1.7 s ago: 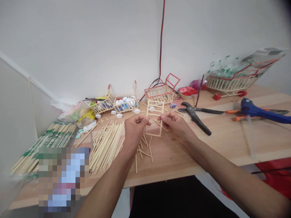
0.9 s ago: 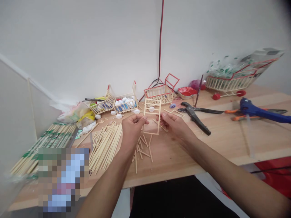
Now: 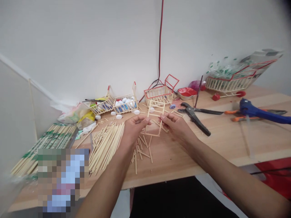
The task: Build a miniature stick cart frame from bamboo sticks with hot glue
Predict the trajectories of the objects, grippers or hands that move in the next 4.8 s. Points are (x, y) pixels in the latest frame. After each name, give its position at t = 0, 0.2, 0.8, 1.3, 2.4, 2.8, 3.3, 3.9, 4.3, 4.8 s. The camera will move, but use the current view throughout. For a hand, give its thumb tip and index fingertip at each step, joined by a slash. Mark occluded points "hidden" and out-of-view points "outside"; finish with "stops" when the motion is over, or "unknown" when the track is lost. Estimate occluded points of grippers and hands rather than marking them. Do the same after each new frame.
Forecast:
left hand: (152, 118)/(149, 120) (150, 117)/(149, 118) (147, 115)/(147, 115) (150, 116)/(148, 117) (153, 118)/(151, 121) (152, 118)/(150, 121) (152, 118)/(150, 121) (155, 120)/(154, 118) (154, 120)/(153, 119) (152, 119)/(151, 118)
right hand: (161, 115)/(160, 121) (160, 116)/(157, 119) (161, 114)/(153, 113) (160, 117)/(151, 117) (160, 115)/(160, 119) (159, 118)/(159, 121) (159, 119)/(159, 122) (158, 119)/(158, 122) (158, 119)/(157, 123) (159, 119)/(160, 121)

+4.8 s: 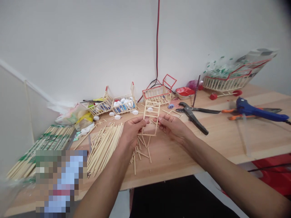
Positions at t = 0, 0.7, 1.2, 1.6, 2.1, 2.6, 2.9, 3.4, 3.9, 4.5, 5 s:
left hand: (150, 119)/(149, 118) (149, 118)/(148, 121) (150, 119)/(149, 123) stops

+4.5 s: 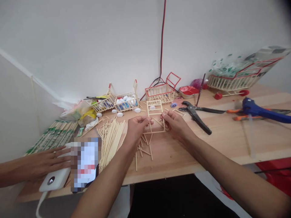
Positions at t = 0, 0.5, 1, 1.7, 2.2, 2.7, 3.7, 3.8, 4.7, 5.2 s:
ladder-shaped bamboo stick frame: (156, 116) (156, 116) (156, 115) (161, 112) (160, 112) (159, 112) (159, 113) (159, 113) (159, 112) (160, 111)
left hand: (154, 118)/(153, 121) (153, 118)/(152, 122) (152, 117)/(153, 121) (144, 115)/(142, 121) (148, 114)/(148, 118) (138, 109)/(137, 120) (145, 114)/(145, 118) (145, 114)/(144, 117) (145, 113)/(142, 119) (145, 113)/(141, 120)
right hand: (161, 113)/(162, 118) (161, 113)/(162, 118) (161, 112)/(163, 118) (166, 109)/(167, 114) (165, 110)/(166, 115) (164, 110)/(165, 116) (164, 110)/(166, 116) stops

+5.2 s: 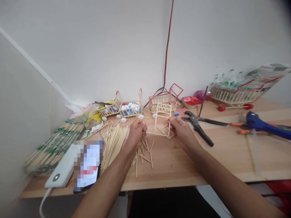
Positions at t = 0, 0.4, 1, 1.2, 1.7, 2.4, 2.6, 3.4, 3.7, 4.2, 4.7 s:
left hand: (148, 121)/(143, 126) (148, 118)/(142, 127) (151, 121)/(148, 127) (150, 119)/(145, 126) (146, 116)/(142, 127) (145, 116)/(143, 129) (144, 116)/(142, 126) (148, 123)/(147, 125) (145, 117)/(142, 129) (155, 125)/(152, 124) (155, 124)/(154, 126)

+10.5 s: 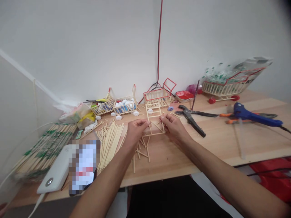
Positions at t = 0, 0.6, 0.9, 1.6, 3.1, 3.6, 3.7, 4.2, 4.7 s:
ladder-shaped bamboo stick frame: (155, 118) (155, 118) (153, 117) (155, 118) (145, 113) (145, 113) (145, 113) (143, 111) (144, 113)
left hand: (154, 122)/(151, 123) (153, 122)/(151, 123) (151, 120)/(149, 122) (153, 122)/(151, 124) (143, 117)/(142, 118) (144, 116)/(142, 119) (143, 116)/(141, 118) (140, 114)/(139, 116) (142, 116)/(141, 118)
right hand: (160, 116)/(162, 121) (160, 116)/(162, 122) (159, 115)/(160, 120) (160, 116)/(163, 121) (174, 108)/(173, 110) (173, 150)/(175, 160) (164, 162)/(164, 169) (149, 144)/(148, 145) (150, 140)/(149, 142)

